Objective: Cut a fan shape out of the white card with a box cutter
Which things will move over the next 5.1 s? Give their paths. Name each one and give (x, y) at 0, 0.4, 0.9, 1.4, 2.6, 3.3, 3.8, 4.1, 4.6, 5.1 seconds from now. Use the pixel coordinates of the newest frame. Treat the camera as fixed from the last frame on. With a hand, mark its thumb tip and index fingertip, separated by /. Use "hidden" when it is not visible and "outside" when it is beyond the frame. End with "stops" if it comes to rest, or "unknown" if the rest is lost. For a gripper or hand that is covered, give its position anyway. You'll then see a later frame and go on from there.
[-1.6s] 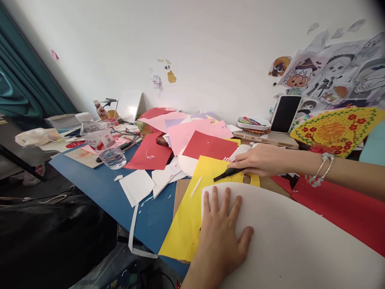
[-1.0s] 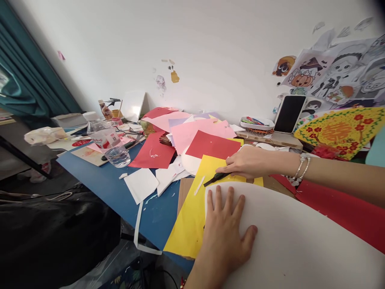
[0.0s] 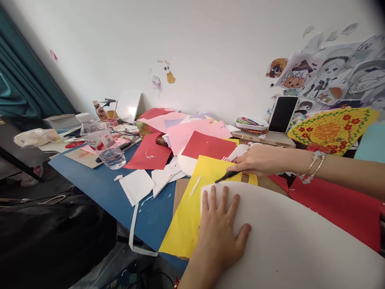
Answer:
white fan-shaped card: hidden (281, 244) (281, 241) (292, 250) hidden outside outside outside outside outside
black box cutter: (232, 173) (235, 173) (247, 172) (262, 165) hidden outside outside outside (364, 213) (313, 199)
right hand: (246, 166)/(230, 172) (254, 166)/(233, 173) (265, 167)/(242, 172) (270, 171)/(257, 157) unknown

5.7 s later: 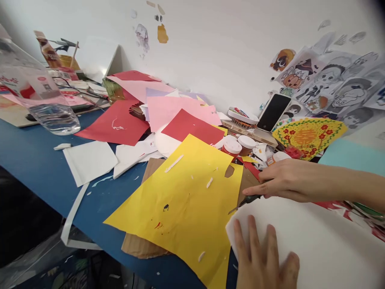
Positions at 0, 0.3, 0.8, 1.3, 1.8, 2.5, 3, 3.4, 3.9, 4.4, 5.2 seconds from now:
white fan-shaped card: (307, 249) (301, 242) (300, 241) (295, 236) (296, 237) (295, 236) (298, 237) (327, 266) hidden outside outside
black box cutter: (251, 197) (249, 197) (252, 195) (257, 191) (258, 190) (265, 186) (271, 183) (265, 178) (320, 185) (324, 159) outside
left hand: outside/(290, 256) (290, 262)/(291, 256) (288, 260)/(291, 252) (292, 256)/(287, 250) (298, 261)/(288, 250) (285, 259)/(278, 241) (291, 253)/(285, 241) (304, 286)/(281, 242) (367, 248)/(325, 259) outside/(340, 240) unknown
right hand: (266, 190)/(242, 195) (259, 191)/(241, 200) (262, 184)/(244, 194) (268, 179)/(249, 190) (268, 179)/(250, 190) (275, 178)/(257, 186) (277, 177)/(261, 179) (265, 186)/(272, 190) (331, 205)/(340, 209) (334, 176)/(329, 175) outside

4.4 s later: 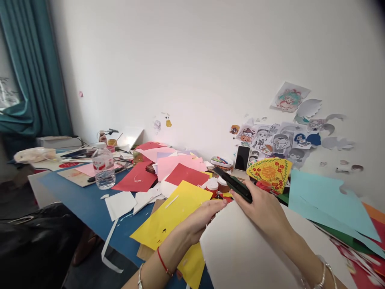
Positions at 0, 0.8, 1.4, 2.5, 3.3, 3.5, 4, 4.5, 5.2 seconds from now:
white fan-shaped card: (271, 255) (271, 216) (276, 216) (269, 214) (257, 220) (257, 222) (265, 218) (198, 225) (192, 228)
black box cutter: (233, 184) (269, 167) (265, 166) (241, 157) (234, 166) (232, 166) (234, 136) (280, 173) (284, 223)
left hand: (233, 203)/(229, 215) (241, 162)/(239, 172) (254, 170)/(246, 185) (230, 169)/(227, 181) (212, 190)/(204, 205) (209, 191)/(203, 206) (211, 188)/(215, 181) (220, 146)/(209, 157) (242, 179)/(224, 186)
right hand: (236, 191)/(240, 192) (262, 174)/(268, 178) (262, 173)/(271, 179) (241, 163)/(249, 166) (233, 172)/(240, 172) (233, 173)/(239, 171) (235, 144)/(246, 144) (266, 174)/(270, 182) (255, 216)/(261, 223)

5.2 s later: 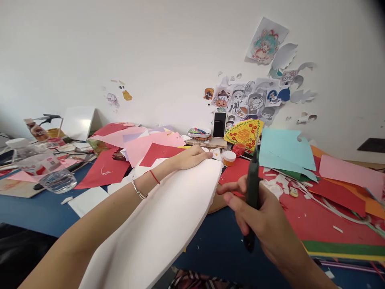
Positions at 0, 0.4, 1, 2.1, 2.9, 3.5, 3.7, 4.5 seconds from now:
white fan-shaped card: (162, 221) (162, 225) (165, 223) (165, 221) (162, 210) (167, 211) (166, 211) (163, 211)
black box cutter: (253, 193) (241, 196) (244, 199) (244, 197) (251, 190) (253, 188) (251, 186) (249, 185)
left hand: (215, 153)/(197, 163) (215, 152)/(197, 162) (218, 149)/(201, 158) (220, 151)/(202, 159) (214, 145)/(196, 154) stops
right hand: (225, 194)/(232, 195) (212, 199)/(229, 200) (216, 201)/(233, 201) (220, 198)/(232, 199) (230, 191)/(239, 192) (230, 187)/(237, 189) stops

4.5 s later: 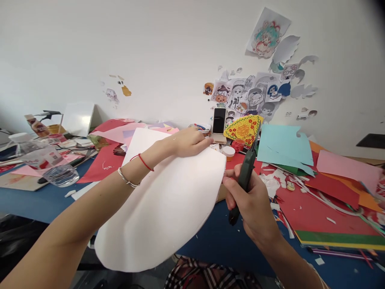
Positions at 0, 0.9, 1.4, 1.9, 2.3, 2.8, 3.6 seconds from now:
white fan-shaped card: (162, 201) (170, 156) (174, 132) (185, 171) (181, 207) (182, 203) (183, 201)
black box cutter: (245, 177) (259, 181) (282, 154) (251, 180) (245, 185) (268, 209) (266, 219)
right hand: (224, 176)/(232, 179) (247, 158)/(241, 177) (262, 146)/(271, 151) (232, 180)/(247, 179) (230, 187)/(238, 186) (270, 214)/(259, 200) (274, 222)/(259, 205)

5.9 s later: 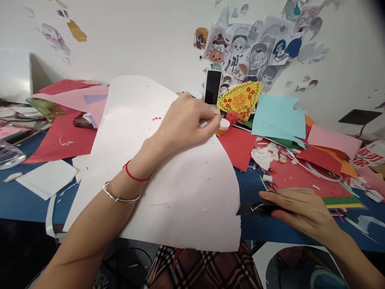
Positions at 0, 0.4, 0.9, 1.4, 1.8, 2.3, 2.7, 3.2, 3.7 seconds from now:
white fan-shaped card: (161, 177) (159, 171) (160, 172) (161, 171) (159, 173) (159, 172) (161, 173) (159, 171) (157, 167)
black box cutter: (262, 209) (261, 209) (259, 210) (261, 214) (261, 217) (260, 219) (262, 225) (256, 221) (253, 227)
left hand: (213, 119)/(199, 134) (211, 116)/(198, 132) (212, 117)/(202, 136) (213, 115)/(200, 135) (216, 116)/(204, 136) (215, 115)/(202, 134) (212, 113)/(201, 135) (211, 115)/(201, 136) (206, 110)/(200, 131)
right hand: (272, 208)/(256, 193) (272, 210)/(258, 195) (270, 210)/(258, 196) (269, 212)/(257, 198) (270, 216)/(257, 203) (270, 220)/(257, 205) (271, 225)/(254, 208) (265, 221)/(253, 206) (262, 227)/(249, 211)

